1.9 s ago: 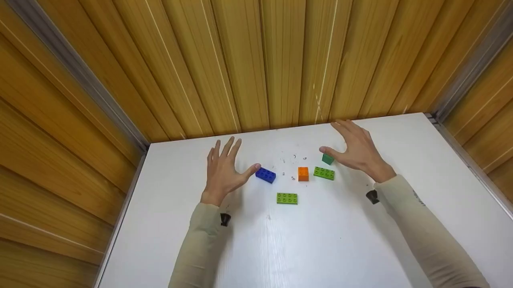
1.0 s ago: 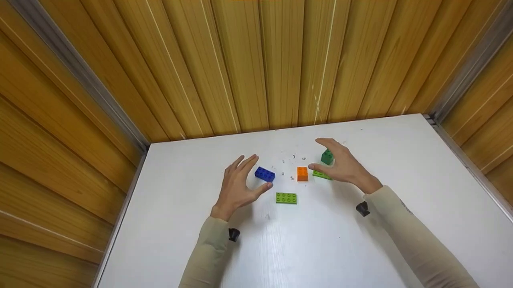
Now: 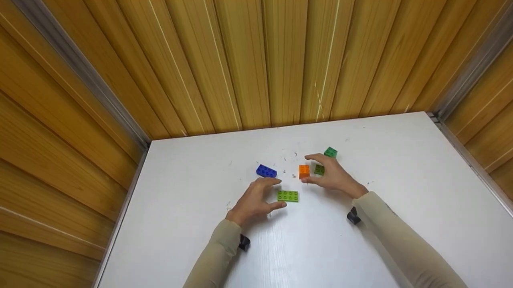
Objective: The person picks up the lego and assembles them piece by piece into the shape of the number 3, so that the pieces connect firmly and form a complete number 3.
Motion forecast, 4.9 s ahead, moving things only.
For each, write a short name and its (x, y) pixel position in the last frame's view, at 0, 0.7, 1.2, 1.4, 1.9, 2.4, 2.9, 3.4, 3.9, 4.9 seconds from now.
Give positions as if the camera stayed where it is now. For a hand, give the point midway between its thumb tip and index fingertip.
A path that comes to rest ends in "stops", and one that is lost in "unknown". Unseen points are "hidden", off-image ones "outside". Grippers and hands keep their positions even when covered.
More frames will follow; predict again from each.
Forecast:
orange square lego brick: (305, 171) (305, 171) (306, 171) (306, 171) (305, 172) (303, 177) (299, 181) (297, 185) (296, 188) (295, 190)
right hand: (307, 172) (307, 173) (308, 172) (308, 173) (308, 174) (305, 179) (302, 183) (298, 188) (298, 190) (297, 193)

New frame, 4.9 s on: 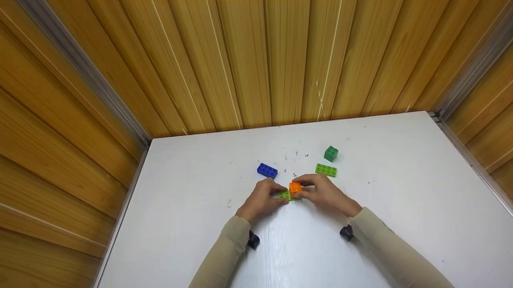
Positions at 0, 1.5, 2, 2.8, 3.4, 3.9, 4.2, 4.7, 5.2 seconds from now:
left hand: (292, 199) (292, 198) (292, 198) (292, 198) (292, 198) (293, 198) (292, 198) (289, 195) (284, 185)

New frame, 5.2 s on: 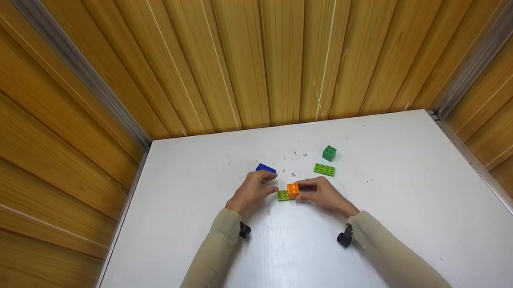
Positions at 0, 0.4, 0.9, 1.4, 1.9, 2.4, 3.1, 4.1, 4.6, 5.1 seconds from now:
blue rectangular lego brick: (266, 169) (266, 169) (266, 172) (266, 172) (265, 173) (264, 172) (264, 171) (271, 175) (273, 177) (278, 179)
left hand: (282, 185) (278, 176) (276, 175) (274, 174) (274, 176) (274, 176) (274, 174) (283, 178) (285, 179) (291, 182)

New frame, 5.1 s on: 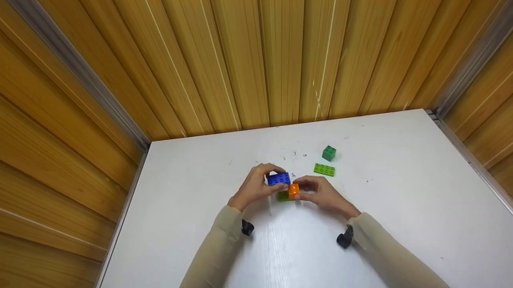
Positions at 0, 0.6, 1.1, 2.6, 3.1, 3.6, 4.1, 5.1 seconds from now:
blue rectangular lego brick: (278, 179) (284, 181) (286, 183) (289, 187) stops
left hand: (292, 182) (298, 184) (299, 186) (302, 191) (302, 191) (302, 191) (301, 191) (295, 190)

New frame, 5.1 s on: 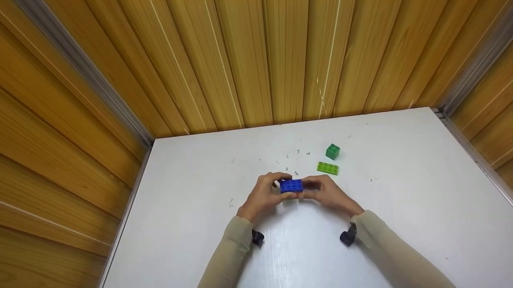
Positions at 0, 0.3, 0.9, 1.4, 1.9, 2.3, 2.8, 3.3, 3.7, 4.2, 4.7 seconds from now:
right hand: (301, 193) (301, 193) (303, 190) (311, 177) (328, 158) (337, 153) stops

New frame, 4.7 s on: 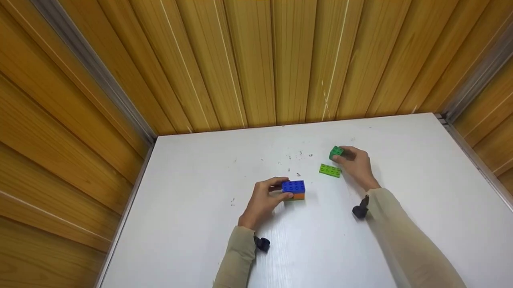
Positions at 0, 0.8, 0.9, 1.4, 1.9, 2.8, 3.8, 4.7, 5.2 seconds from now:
dark green square lego brick: (336, 153) (337, 153) (337, 153) (333, 154) (328, 156) (320, 158) (311, 165) (305, 171) (303, 173)
right hand: (341, 155) (342, 153) (342, 152) (339, 153) (333, 157) (323, 159) (315, 166) (309, 172) (307, 175)

